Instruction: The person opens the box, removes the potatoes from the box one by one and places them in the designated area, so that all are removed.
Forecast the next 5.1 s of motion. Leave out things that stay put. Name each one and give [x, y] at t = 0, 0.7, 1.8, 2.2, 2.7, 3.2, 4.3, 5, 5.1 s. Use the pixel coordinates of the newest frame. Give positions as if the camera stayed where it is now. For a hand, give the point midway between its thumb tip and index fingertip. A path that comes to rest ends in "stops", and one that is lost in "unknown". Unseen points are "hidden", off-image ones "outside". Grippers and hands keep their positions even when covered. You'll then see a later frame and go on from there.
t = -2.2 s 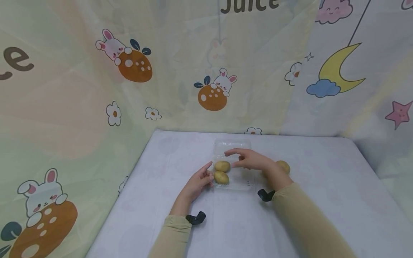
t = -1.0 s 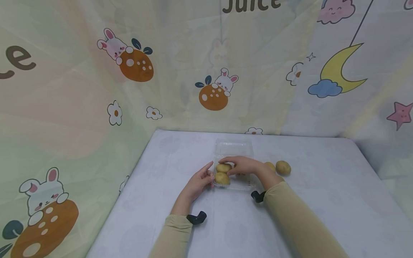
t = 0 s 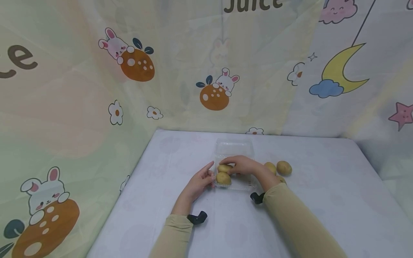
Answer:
oblong yellow potato: [226, 169] [227, 166] [272, 169] [289, 177] [297, 184] stops
right hand: [225, 171] [226, 168] [272, 171] [291, 177] [298, 183] [297, 185] [297, 185] [282, 172] [275, 170]

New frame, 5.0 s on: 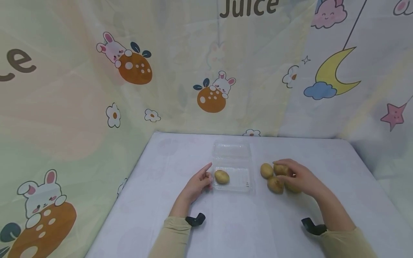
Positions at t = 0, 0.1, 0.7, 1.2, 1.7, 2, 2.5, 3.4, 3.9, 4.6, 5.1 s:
oval yellow potato: [222, 177] [222, 177] [222, 177] [222, 177] [222, 177] [222, 177] [221, 176] [233, 166] [263, 160] [292, 163] [297, 168]
right hand: [278, 172] [271, 171] [244, 165] [232, 166] [223, 169] [221, 174] [219, 176] [231, 167] [262, 160] [292, 162] [297, 166]

